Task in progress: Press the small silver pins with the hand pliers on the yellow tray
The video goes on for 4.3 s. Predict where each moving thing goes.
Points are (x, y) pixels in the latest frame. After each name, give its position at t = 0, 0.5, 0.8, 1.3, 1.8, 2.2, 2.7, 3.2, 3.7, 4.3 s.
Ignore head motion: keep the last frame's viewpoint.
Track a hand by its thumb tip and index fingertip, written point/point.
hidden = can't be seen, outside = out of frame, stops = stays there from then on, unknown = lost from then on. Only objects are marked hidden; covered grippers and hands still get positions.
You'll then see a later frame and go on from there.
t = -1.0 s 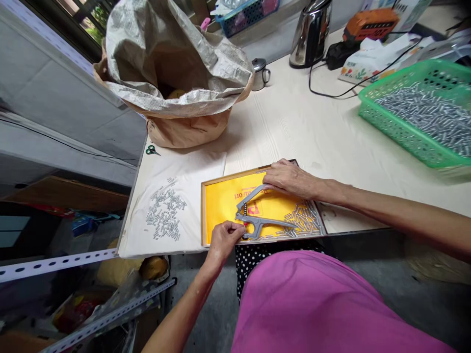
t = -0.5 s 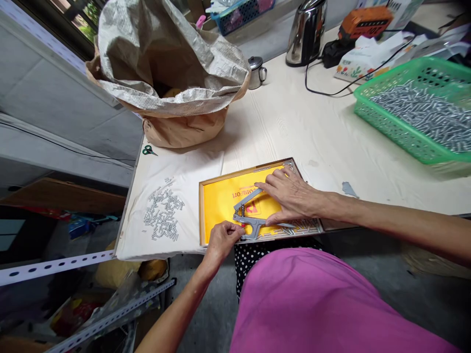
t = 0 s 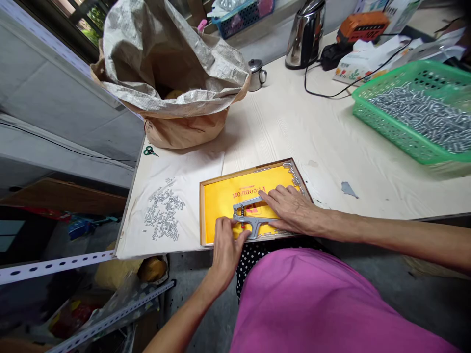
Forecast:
grey metal hand pliers: (255, 218) (254, 213) (254, 212) (262, 207) (262, 217) (261, 218) (261, 218) (256, 214) stops
small silver pin: hidden hidden hidden hidden hidden hidden (177, 208) (242, 223) stops
left hand: (246, 229)/(240, 220) (257, 215)/(254, 200) (254, 217)/(253, 204) (239, 209)/(240, 205) (179, 210)/(183, 211) (178, 212)/(183, 213) (180, 208)/(182, 210) (245, 223)/(242, 228) (245, 228)/(243, 234) (245, 228)/(243, 234)
right hand: (269, 218)/(260, 194) (266, 209)/(258, 205) (258, 218)/(259, 207) (280, 181)/(284, 182) (278, 190)/(281, 190) (274, 192)/(278, 192) (275, 193)/(279, 193) (264, 188)/(270, 186) (259, 187)/(263, 185) (272, 225)/(259, 189)

